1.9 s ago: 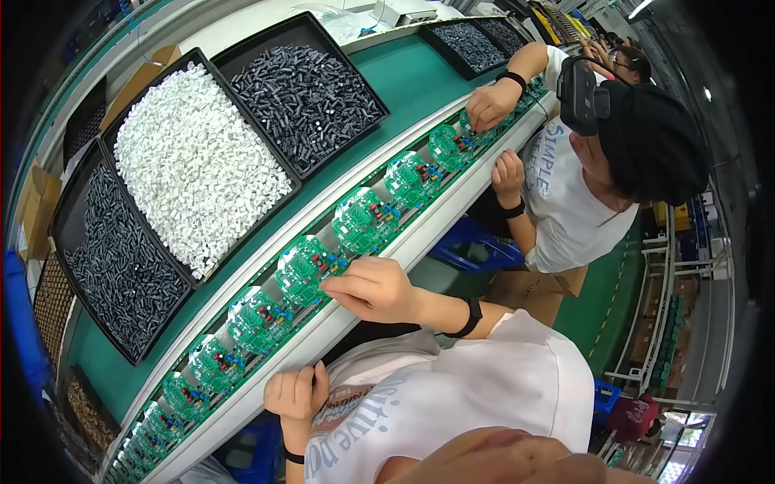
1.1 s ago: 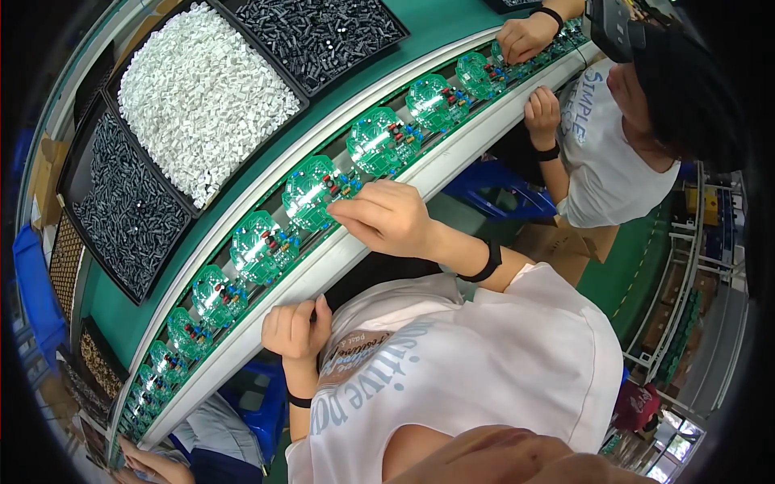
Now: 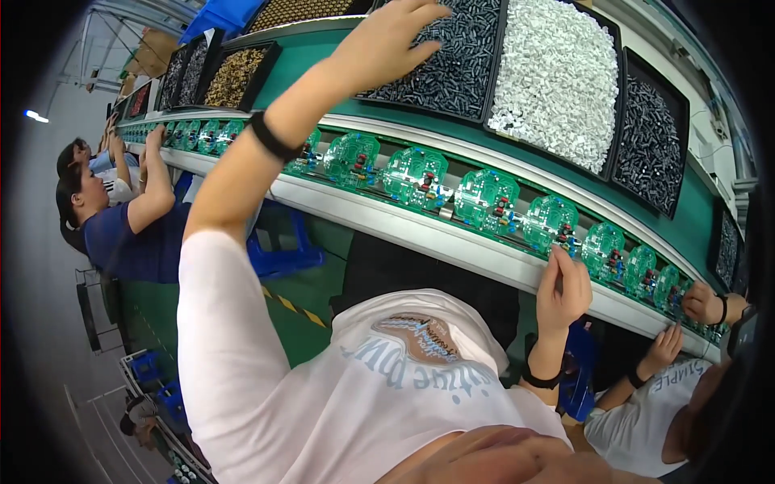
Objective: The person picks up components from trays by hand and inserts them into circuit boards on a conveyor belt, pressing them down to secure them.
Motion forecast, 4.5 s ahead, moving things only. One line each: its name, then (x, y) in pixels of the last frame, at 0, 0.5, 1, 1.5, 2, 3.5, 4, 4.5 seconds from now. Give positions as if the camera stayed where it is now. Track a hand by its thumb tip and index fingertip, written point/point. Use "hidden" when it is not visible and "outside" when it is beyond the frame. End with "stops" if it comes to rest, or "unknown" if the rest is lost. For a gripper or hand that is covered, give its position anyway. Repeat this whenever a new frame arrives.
left hand: (444, 43)/(446, 10) (471, 22)/(480, 7) (416, 54)/(423, 48) (420, 77)/(421, 67) (414, 53)/(419, 43) (297, 127)/(300, 122) (305, 130)/(306, 126) (297, 132)/(304, 129)
right hand: (556, 252)/(557, 246) (557, 254)/(559, 247) (561, 255)/(563, 248) (566, 253)/(567, 245) (569, 229)/(565, 215) unknown

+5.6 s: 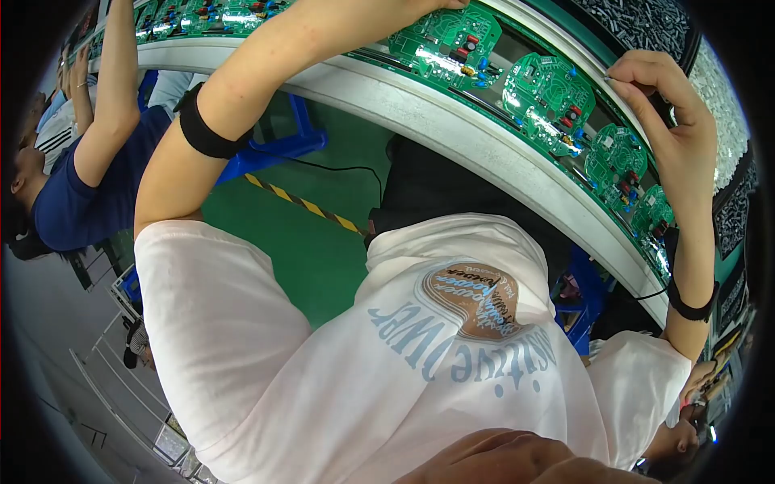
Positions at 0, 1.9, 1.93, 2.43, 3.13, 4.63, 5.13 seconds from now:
dark cylindrical capacitor: (608, 80) hidden hidden hidden hidden (669, 124) hidden
left hand: outside (419, 5)/outside (419, 7)/(430, 1) (534, 51)/(533, 45) (564, 72)/(565, 64) outside (609, 43)/(618, 36)
right hand: (625, 89)/(620, 80) (551, 85)/(551, 70) (549, 85)/(550, 70) (623, 123)/(627, 116) (643, 153)/(645, 139) (684, 136)/(677, 114) (659, 199)/(656, 186)

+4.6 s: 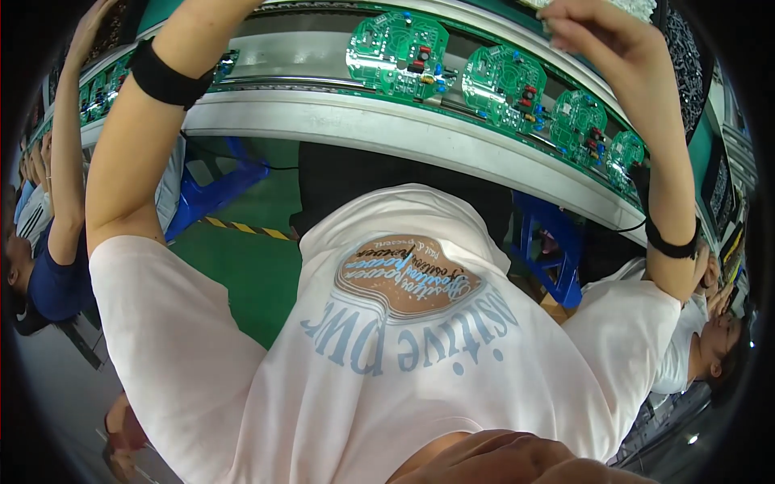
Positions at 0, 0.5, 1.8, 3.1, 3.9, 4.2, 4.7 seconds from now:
dark cylindrical capacitor: (546, 27) hidden (540, 112) hidden hidden hidden hidden
left hand: outside outside (387, 80)/(398, 62) (417, 79)/(420, 68) (389, 104)/(402, 92) (388, 106)/(404, 94) (398, 99)/(417, 83)
right hand: (566, 29)/(553, 12) (570, 108)/(561, 97) (553, 121)/(556, 108) (527, 121)/(530, 111) (532, 141)/(526, 123) (532, 141)/(522, 124) (645, 6)/outside

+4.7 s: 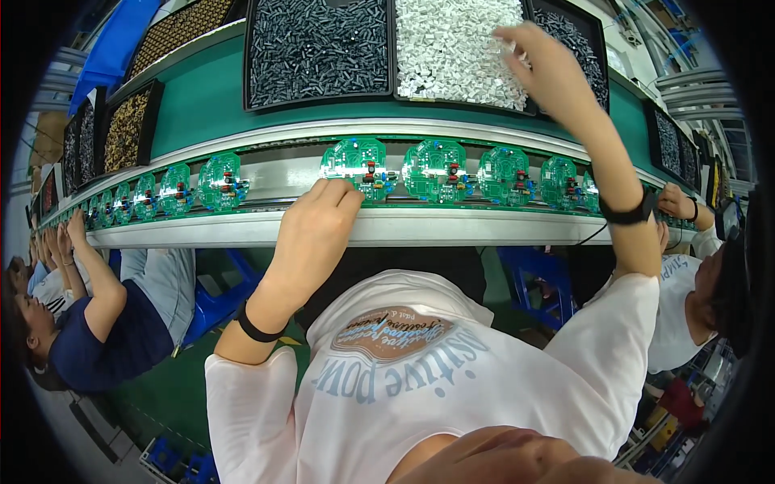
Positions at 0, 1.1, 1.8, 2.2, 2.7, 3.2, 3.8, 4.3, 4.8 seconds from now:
small white connector: hidden hidden (370, 110) (348, 149) (345, 162) (328, 157) (338, 159) (341, 158) (345, 161)
small white connector: hidden hidden (483, 167) (453, 156) (461, 150) (459, 152) (450, 155) (429, 155) (436, 159)
left hand: (346, 214)/(355, 199) (437, 21)/(436, 18) (362, 115)/(366, 106) (348, 156)/(350, 144) (344, 162)/(343, 154) (335, 155)/(336, 145) (347, 160)/(344, 151) (349, 159)/(345, 152) (336, 164)/(338, 154)
right hand: (506, 51)/(497, 34) (498, 61)/(490, 60) (490, 173)/(480, 157) (459, 162)/(458, 144) (469, 155)/(472, 140) (474, 155)/(474, 144) (463, 164)/(464, 152) (442, 156)/(441, 144) (442, 166)/(440, 154)

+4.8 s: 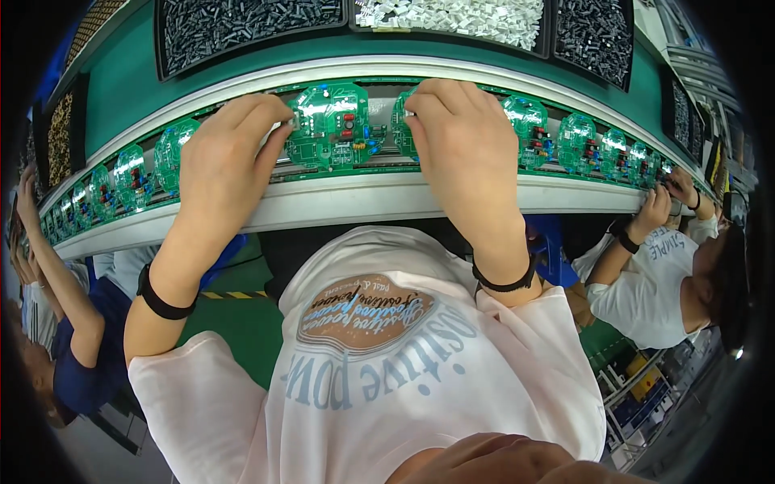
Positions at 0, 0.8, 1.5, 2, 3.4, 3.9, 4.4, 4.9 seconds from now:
small black capacitor: hidden hidden hidden hidden (582, 50) (484, 108) (476, 126) (469, 120)
left hand: (283, 125)/(284, 114) (285, 123)/(282, 113) (294, 117)/(293, 105) (280, 127)/(278, 122) outside unknown
right hand: (416, 118)/(414, 105) (415, 108)/(412, 95) (498, 121)/(499, 107) (614, 26)/(612, 12) (597, 58)/(574, 40) (502, 101)/(493, 89) (471, 118)/(473, 109) (482, 120)/(480, 107)

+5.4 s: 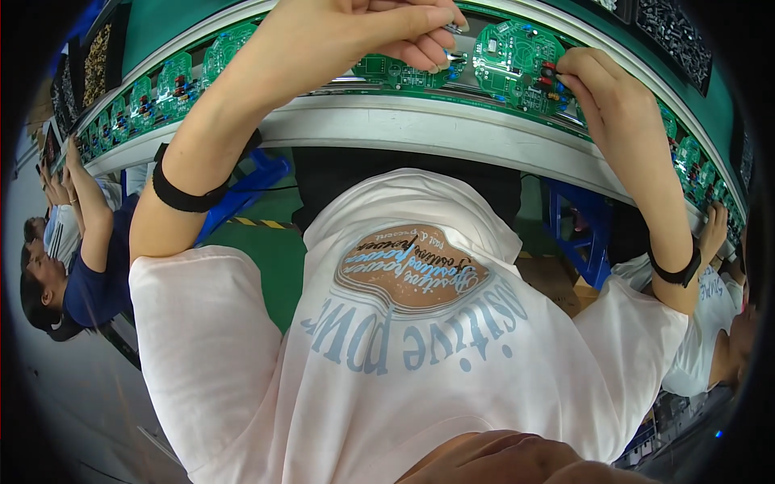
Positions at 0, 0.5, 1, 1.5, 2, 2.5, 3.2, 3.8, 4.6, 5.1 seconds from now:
small black capacitor: (460, 27) (452, 30) (452, 32) (451, 34) (451, 43) hidden hidden hidden hidden hidden
left hand: (441, 16)/(454, 25) (437, 35)/(445, 34) (434, 26)/(441, 26) (436, 30)/(442, 28) (451, 42)/(456, 32) (434, 30)/(440, 23) (438, 30)/(441, 25) (440, 43)/(431, 42) (438, 59)/(438, 52) (439, 33)/(456, 26)
right hand: (570, 78)/(564, 66) (575, 78)/(575, 68) (576, 82)/(576, 72) (574, 80)/(571, 69) (572, 78)/(570, 67) (597, 90)/(590, 73) (599, 127)/(598, 115) (584, 136)/(584, 128) (552, 136)/(555, 131) (580, 132)/(583, 120)

